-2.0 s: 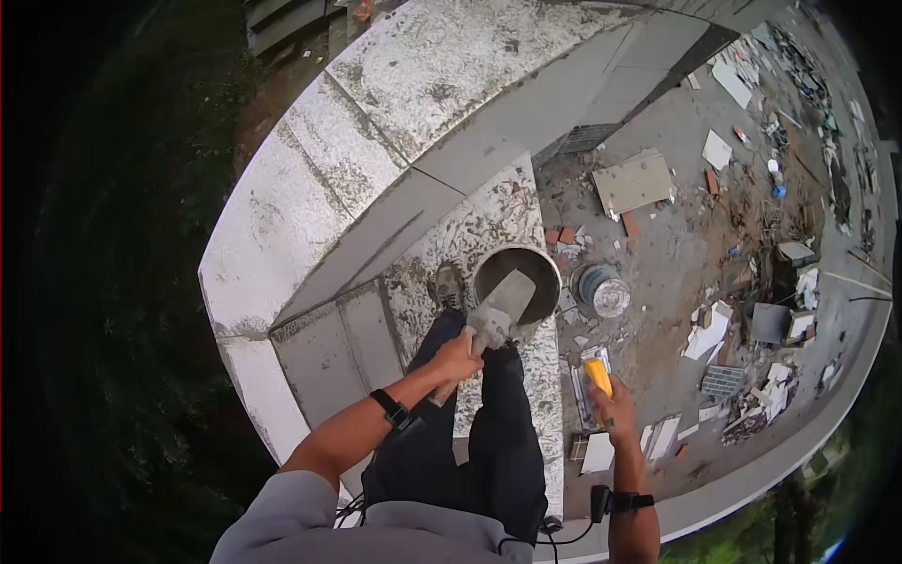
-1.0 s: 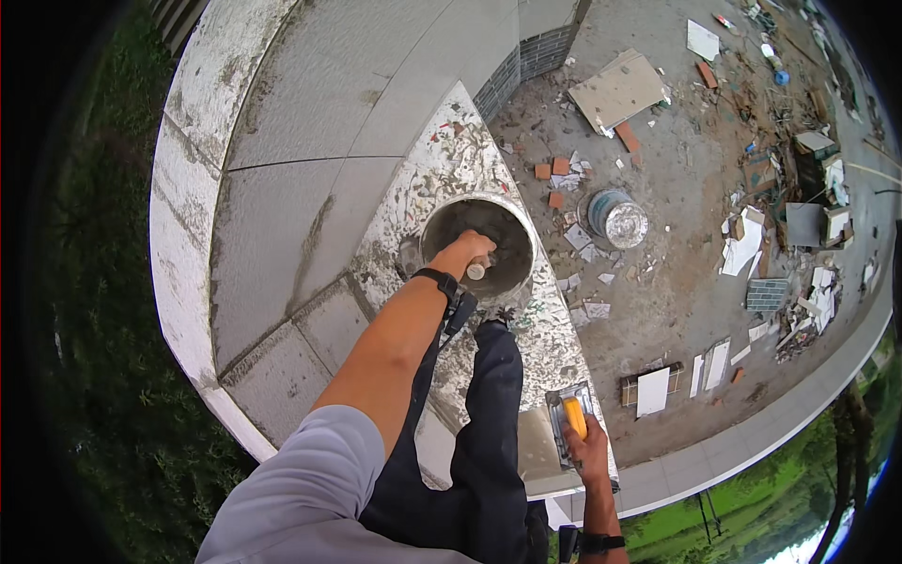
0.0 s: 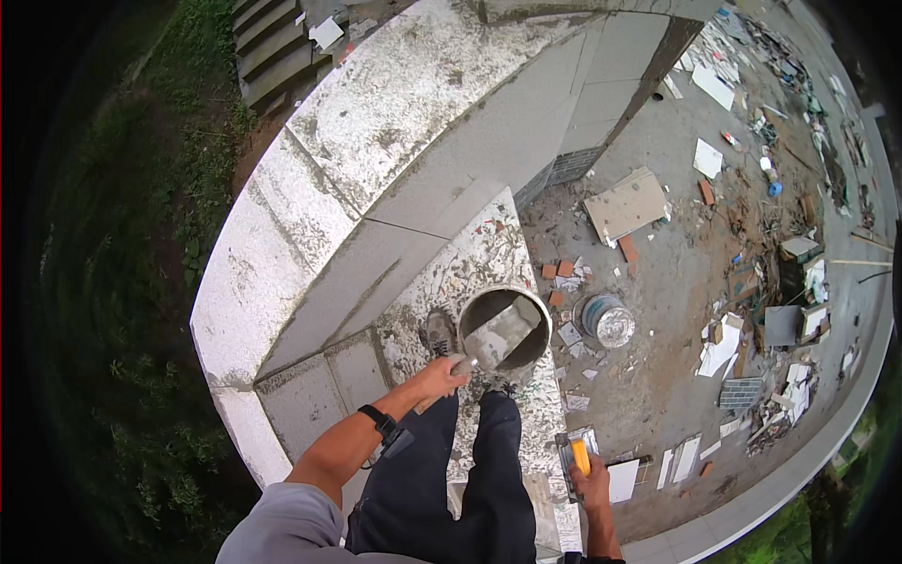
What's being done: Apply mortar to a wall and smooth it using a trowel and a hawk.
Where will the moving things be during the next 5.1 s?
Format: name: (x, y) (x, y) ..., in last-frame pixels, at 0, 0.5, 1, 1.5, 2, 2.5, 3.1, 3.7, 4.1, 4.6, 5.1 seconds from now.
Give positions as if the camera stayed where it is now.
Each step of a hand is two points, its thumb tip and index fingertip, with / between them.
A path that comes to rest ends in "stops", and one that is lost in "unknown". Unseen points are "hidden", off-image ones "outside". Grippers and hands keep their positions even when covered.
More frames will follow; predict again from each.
wide steel trowel with wooden handle: (490, 341) (386, 414) (158, 327) (85, 311) hidden hidden hidden (65, 310) (110, 235) (188, 166) (201, 136)
plastering float with yellow handle: (579, 461) (570, 457) (250, 470) hidden hidden hidden hidden (64, 390) (153, 203) (173, 55) (159, 55)
left hand: (471, 380)/(472, 364) (343, 511)/(354, 460) (179, 464)/(193, 408) (135, 431)/(116, 390) (81, 384)/(66, 384) unknown
right hand: (570, 468)/(580, 461) (624, 505)/(600, 410) (215, 483)/(269, 425) unknown

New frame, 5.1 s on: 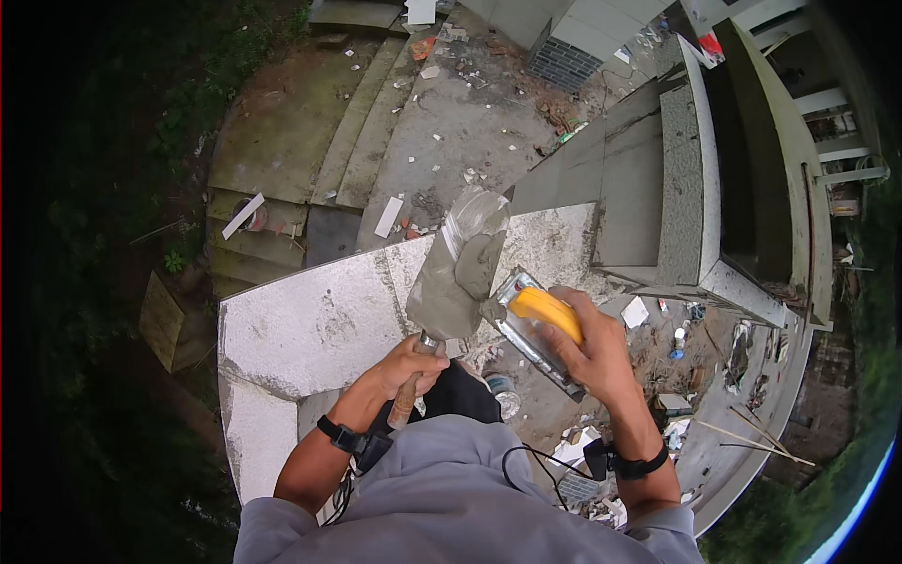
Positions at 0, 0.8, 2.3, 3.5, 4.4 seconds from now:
wide steel trowel with wooden handle: (450, 289) (377, 295) (419, 309) (404, 320) (405, 322)
plastering float with yellow handle: (541, 326) (515, 186) (615, 205) (599, 214) (569, 226)
left hand: (447, 361)/(435, 363) (403, 363)/(392, 366) (427, 377)/(423, 370) (417, 388)/(416, 381) (415, 391)/(411, 386)
right hand: (550, 329)/(558, 293) (513, 174)/(519, 170) (613, 181)/(616, 183) (594, 189)/(597, 188) (564, 199)/(569, 197)

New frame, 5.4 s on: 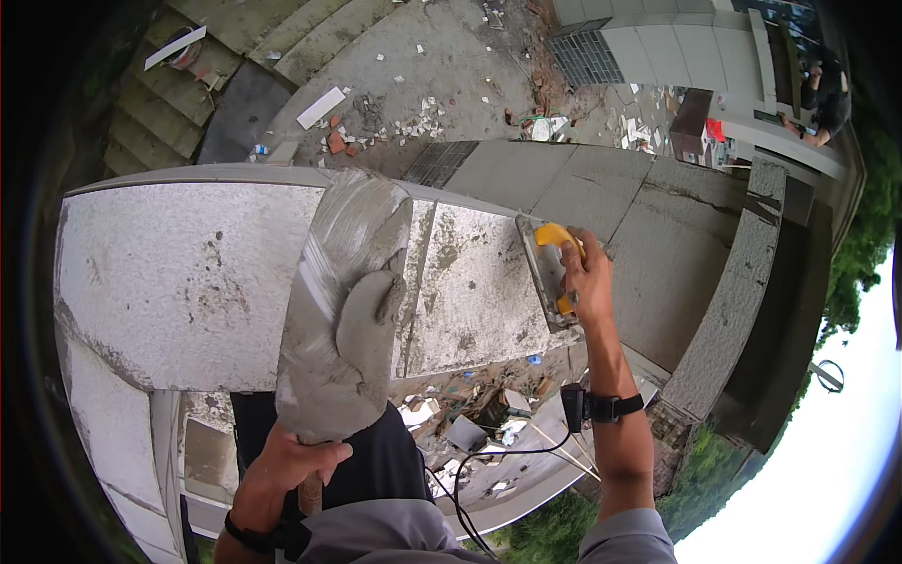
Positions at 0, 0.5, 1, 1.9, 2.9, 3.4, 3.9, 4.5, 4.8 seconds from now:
wide steel trowel with wooden handle: (338, 327) (341, 327) (341, 323) (347, 321) (331, 326) (318, 327) (316, 327) (312, 328) (294, 327)
plastering float with yellow handle: (550, 269) (612, 266) (628, 252) (563, 215) (545, 223) (523, 214) (479, 292) (512, 278) (504, 251)
left hand: (346, 452)/(339, 446) (346, 451)/(339, 431) (350, 450)/(344, 422) (356, 444)/(350, 420) (336, 451)/(331, 427) (324, 451)/(320, 427) (319, 450)/(316, 428) (312, 453)/(308, 425) (302, 451)/(296, 425)
right hand: (570, 239)/(570, 234) (622, 246)/(623, 239) (633, 231)/(632, 232) (574, 194)/(570, 197) (546, 194)/(542, 197) (533, 192)/(530, 182) (494, 276)/(504, 249) (522, 265)/(527, 243) (513, 212)/(517, 202)

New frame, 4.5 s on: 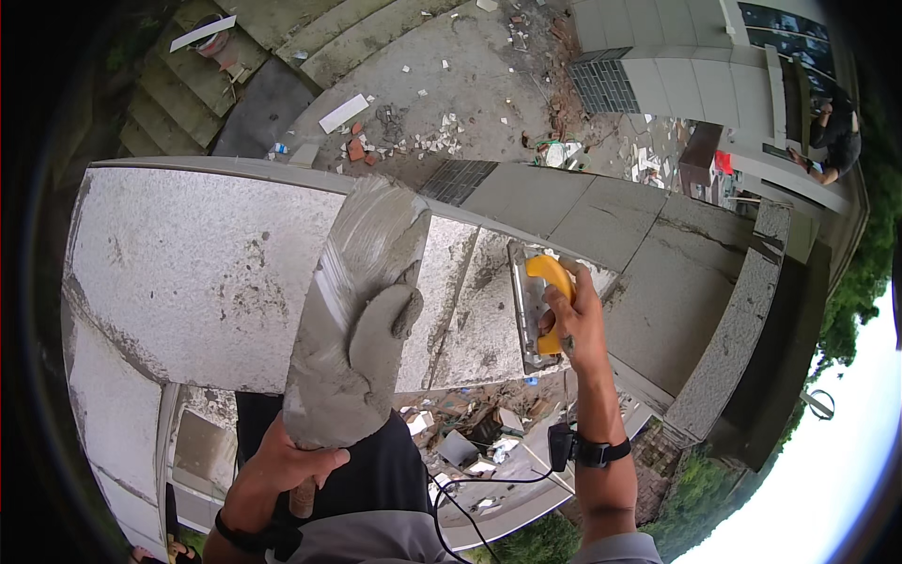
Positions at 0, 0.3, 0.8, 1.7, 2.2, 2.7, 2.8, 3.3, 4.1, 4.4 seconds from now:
wide steel trowel with wooden handle: (350, 336) (330, 333) (333, 328) (328, 329) (369, 387) (383, 476) (361, 495) outside (209, 406) (227, 397)
plastering float with yellow handle: (540, 302) (533, 275) (551, 261) (451, 335) (539, 414) (467, 492) (473, 521) outside (519, 214) (485, 202)
left hand: (343, 459)/(340, 431) (331, 457)/(326, 431) (329, 452)/(326, 427) (325, 453)/(321, 428) (363, 492)/(350, 476) (350, 543)/(338, 531) (325, 555)/(313, 542) outside (262, 511)/(248, 486) (278, 501)/(265, 476)
right hand: (552, 290)/(555, 269) (546, 241)/(548, 231) (558, 227)/(557, 219) (473, 321)/(484, 289) (582, 429)/(552, 382) (490, 492)/(482, 488) (488, 525)/(482, 517) outside (521, 233)/(524, 221) (491, 217)/(489, 205)

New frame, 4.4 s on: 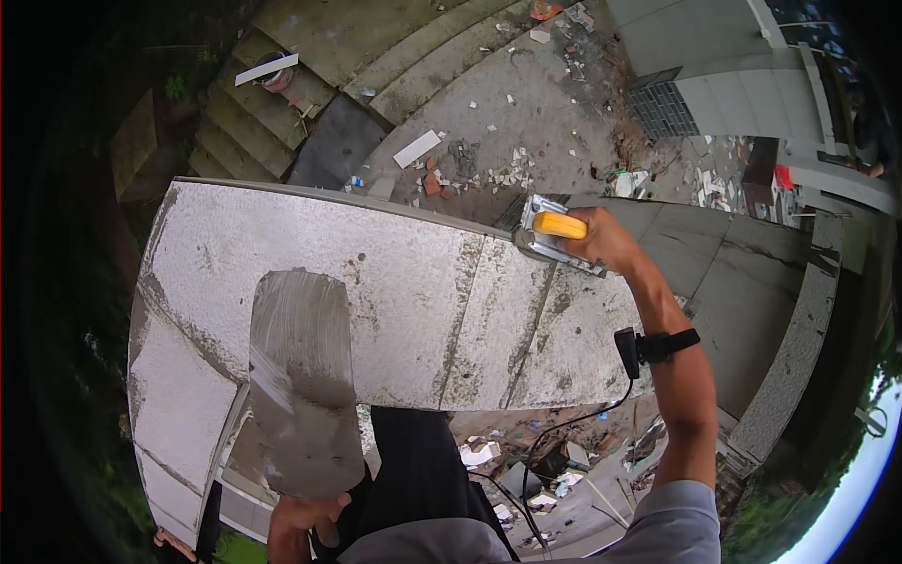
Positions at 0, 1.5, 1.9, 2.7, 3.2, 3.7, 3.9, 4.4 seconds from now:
wide steel trowel with wooden handle: (306, 402) (299, 411) (300, 393) (306, 385) (296, 382) (298, 378) stops
plastering float with yellow handle: (560, 233) (367, 192) (485, 180) (492, 190) (516, 200) (462, 205) (449, 180) (436, 168)
left hand: (341, 501)/(332, 477) (354, 502)/(346, 492) (349, 486)/(339, 470) (354, 484)/(344, 463) (344, 479)/(331, 462) (343, 476)/(334, 460) (347, 477)/(339, 458) (348, 479)/(341, 461)
right hand: (566, 247)/(564, 236) (373, 184)/(367, 180) (502, 199)/(501, 185) (507, 207)/(508, 192) (521, 207)/(515, 197) (476, 215)/(474, 203) (459, 191)/(457, 181) (445, 176)/(439, 168)

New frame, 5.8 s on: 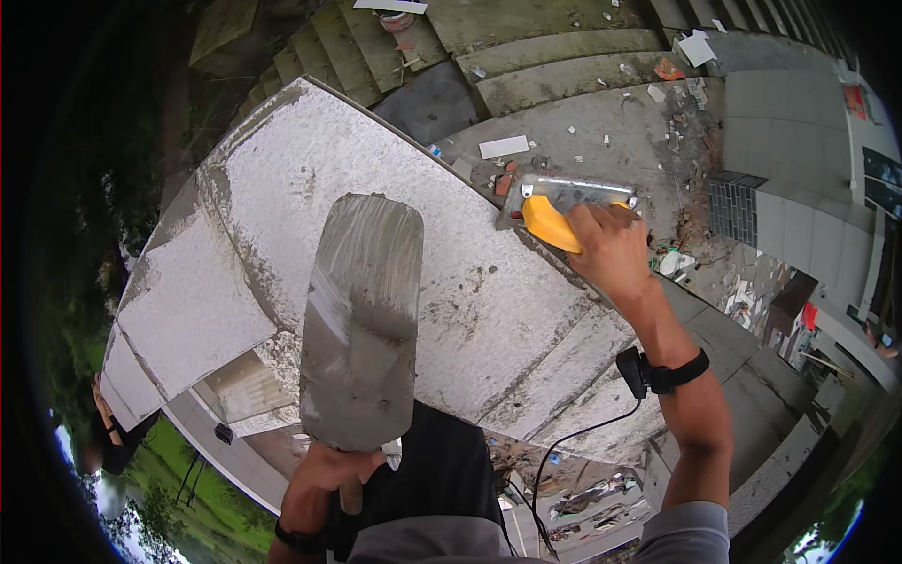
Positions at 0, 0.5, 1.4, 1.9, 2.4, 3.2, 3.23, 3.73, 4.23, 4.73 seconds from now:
wide steel trowel with wooden handle: (359, 343) (344, 347) (305, 310) (287, 298) (296, 292) (311, 273) (315, 272) (322, 307) (302, 303) (294, 300)
plastering float with yellow handle: (567, 217) (535, 176) (516, 181) (475, 159) (470, 156) (339, 221) (337, 234) (441, 122) (385, 90) (421, 123)
left hand: (379, 459)/(373, 442) (367, 461)/(363, 443) (314, 428)/(307, 408) (289, 412)/(281, 395) (286, 412)/(283, 393) (305, 376)/(296, 371) (307, 375)/(299, 372) (309, 407)/(303, 407) (294, 402)/(290, 395) (288, 399)/(282, 392)
right hand: (576, 240)/(579, 227) (543, 191)/(547, 176) (524, 195)/(532, 181) (482, 154)/(479, 146) (480, 162)/(488, 147) (329, 278)/(368, 225) (321, 313)/(358, 250) (447, 77)/(454, 107) (377, 52)/(394, 80) (407, 154)/(446, 137)

